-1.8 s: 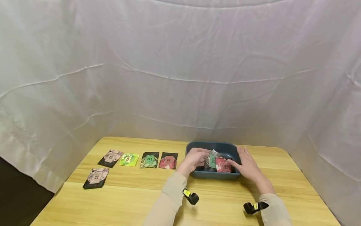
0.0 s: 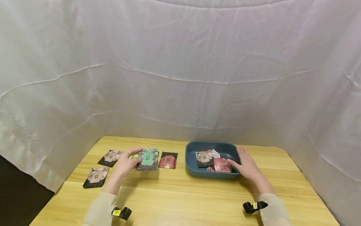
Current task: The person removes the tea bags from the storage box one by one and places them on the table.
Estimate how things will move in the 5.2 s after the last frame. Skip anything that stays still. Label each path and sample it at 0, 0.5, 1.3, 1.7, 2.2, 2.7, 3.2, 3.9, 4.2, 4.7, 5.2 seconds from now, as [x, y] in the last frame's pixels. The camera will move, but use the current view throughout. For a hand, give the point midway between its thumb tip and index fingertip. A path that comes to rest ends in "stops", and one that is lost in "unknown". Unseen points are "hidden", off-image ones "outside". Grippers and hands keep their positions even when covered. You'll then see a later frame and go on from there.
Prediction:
green and black tea bag: [148, 159] [130, 168] [121, 176] stops
left hand: [142, 153] [126, 162] [117, 169] [115, 163] [123, 154] [140, 146] [164, 142] [195, 144] [206, 149] [216, 157] [218, 160]

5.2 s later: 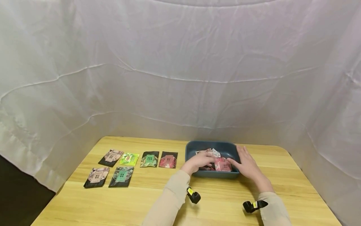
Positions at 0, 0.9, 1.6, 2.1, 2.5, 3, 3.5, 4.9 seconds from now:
pink-red and black tea bag: [222, 164] [209, 157] [196, 157] [182, 163] [171, 169] [156, 176] [144, 179] [145, 179]
left hand: [218, 159] [207, 150] [192, 148] [180, 153] [170, 158] [159, 160] [150, 167] [160, 149]

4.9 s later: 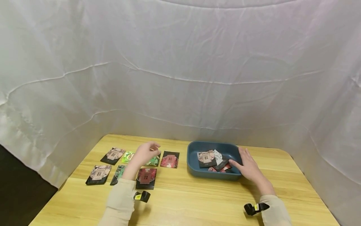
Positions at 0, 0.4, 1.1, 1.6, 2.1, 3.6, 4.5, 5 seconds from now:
beige and black tea bag: [206, 158] [206, 158] [206, 158] [206, 158] [208, 158] [217, 155] [218, 151] [212, 149]
left hand: [162, 149] [177, 144] [202, 148] [205, 147] [205, 146] [210, 150] [210, 146] [203, 145]

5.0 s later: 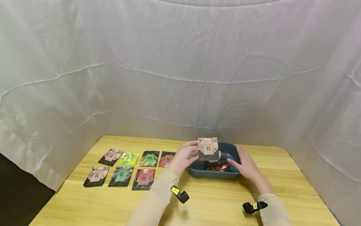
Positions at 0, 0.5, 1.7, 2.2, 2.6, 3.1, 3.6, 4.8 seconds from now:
beige and black tea bag: [208, 149] [195, 154] [166, 181] stops
left hand: [201, 145] [188, 150] [163, 170] [159, 167] [167, 159] [190, 152] [207, 148] [212, 156]

